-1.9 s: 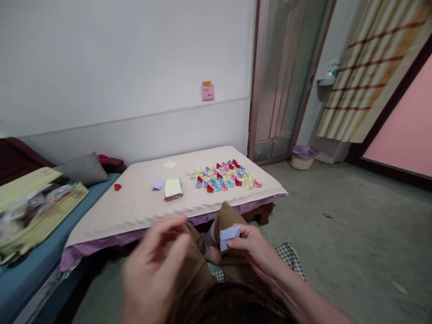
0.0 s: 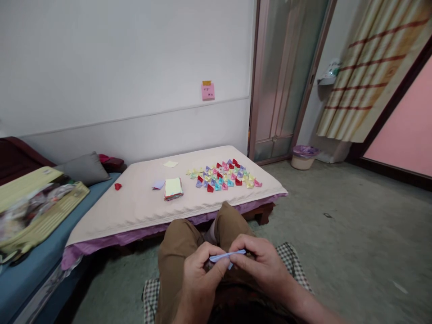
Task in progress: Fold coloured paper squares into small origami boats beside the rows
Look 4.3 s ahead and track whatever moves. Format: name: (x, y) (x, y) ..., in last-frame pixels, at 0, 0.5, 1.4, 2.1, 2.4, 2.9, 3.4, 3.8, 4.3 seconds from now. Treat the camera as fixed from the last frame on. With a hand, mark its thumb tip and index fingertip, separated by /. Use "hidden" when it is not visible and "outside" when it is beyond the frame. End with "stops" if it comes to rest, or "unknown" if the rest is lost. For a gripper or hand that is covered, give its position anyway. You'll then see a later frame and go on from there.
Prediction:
lavender origami paper boat: (227, 257) (225, 258) (225, 258) (226, 258) (224, 253) (224, 249) stops
left hand: (228, 258)/(228, 262) (218, 252)/(222, 263) (225, 265)/(222, 242) (226, 256)/(224, 251) (221, 252)/(219, 254) (220, 247)/(215, 245) (217, 244)/(215, 242) (227, 261)/(219, 239) (219, 253)/(224, 248)
right hand: (230, 254)/(232, 261) (231, 251)/(230, 257) (230, 261)/(227, 262) (229, 254)/(231, 260) (230, 250)/(230, 255) (229, 244)/(232, 249) stops

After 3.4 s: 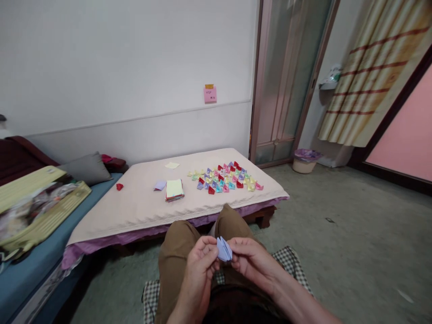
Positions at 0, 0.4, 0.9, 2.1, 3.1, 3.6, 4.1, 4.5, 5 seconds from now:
lavender origami paper boat: (224, 250) (224, 249) (225, 248) (219, 246) (223, 244) (224, 248) (223, 255) (221, 259) (223, 261)
left hand: (219, 245)/(217, 243) (228, 262)/(221, 240) (221, 255)/(225, 249) (211, 245)/(214, 255) (217, 248)/(219, 259) (210, 245)/(213, 251) (219, 254)/(216, 246) stops
right hand: (229, 246)/(230, 252) (229, 246)/(230, 248) (229, 245)/(230, 249) (223, 255)/(223, 249) (221, 247)/(224, 248) (226, 246)/(228, 252) (225, 254)/(225, 257) (223, 258)/(222, 261) (222, 257)/(224, 260)

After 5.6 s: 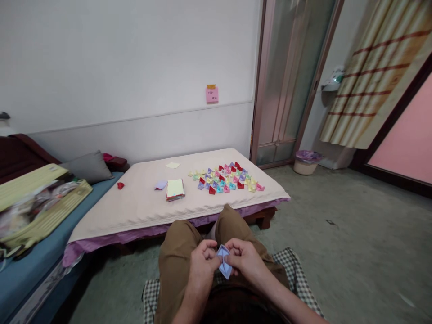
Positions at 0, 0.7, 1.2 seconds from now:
lavender origami paper boat: (224, 260) (222, 255) (209, 235)
left hand: (222, 257)/(217, 246) (221, 252)/(216, 243) (209, 232)/(204, 227)
right hand: (224, 258)/(224, 254) (223, 250)/(223, 249) (227, 234)/(226, 235)

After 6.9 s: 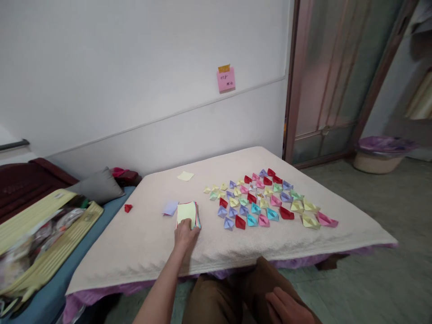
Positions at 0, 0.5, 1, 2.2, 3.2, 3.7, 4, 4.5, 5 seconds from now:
pale yellow paper sheet: (186, 213) (185, 215) (186, 215) outside outside outside outside outside outside
left hand: (196, 226)/(192, 222) (193, 225)/(191, 221) (197, 223)/(195, 221) outside outside outside outside unknown

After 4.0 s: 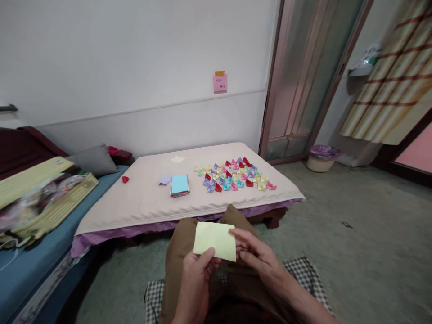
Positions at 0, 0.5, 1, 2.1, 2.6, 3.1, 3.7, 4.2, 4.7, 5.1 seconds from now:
pale yellow paper sheet: (215, 241) (221, 243) (224, 245) (216, 240) (230, 255) (235, 250) (228, 241) (227, 238) (226, 238) (224, 242)
left hand: (215, 246)/(215, 243) (223, 253)/(224, 250) (227, 255)/(228, 252) (223, 252)/(227, 264) (228, 272)/(234, 275) (227, 254)/(226, 259) (223, 261)/(229, 264) (223, 255)/(213, 240) (226, 252)/(223, 245) (228, 255)/(229, 251)
right hand: (238, 250)/(228, 231) (234, 255)/(234, 258) (233, 248)/(238, 252) (232, 262)/(224, 253) (237, 262)/(233, 221) (238, 257)/(236, 248) (239, 253)/(238, 259) (234, 249)/(244, 258) (227, 252)/(230, 237) (234, 249)/(233, 239)

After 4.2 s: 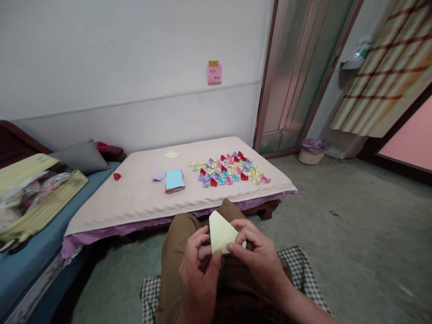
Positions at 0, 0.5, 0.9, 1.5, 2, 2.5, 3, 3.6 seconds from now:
pale yellow paper sheet: (223, 233) (222, 232) (220, 237) (219, 240) stops
left hand: (219, 250)/(209, 235) (221, 247)/(219, 240) (224, 250)/(225, 245) (226, 254)/(225, 246) (226, 254)/(224, 247) (226, 255)/(225, 243) stops
right hand: (230, 243)/(240, 251) (222, 247)/(226, 231) (229, 243)/(228, 233) (232, 246)/(228, 238) (232, 246)/(229, 254) (230, 246)/(228, 229) (232, 247)/(236, 234) (232, 244)/(234, 230)

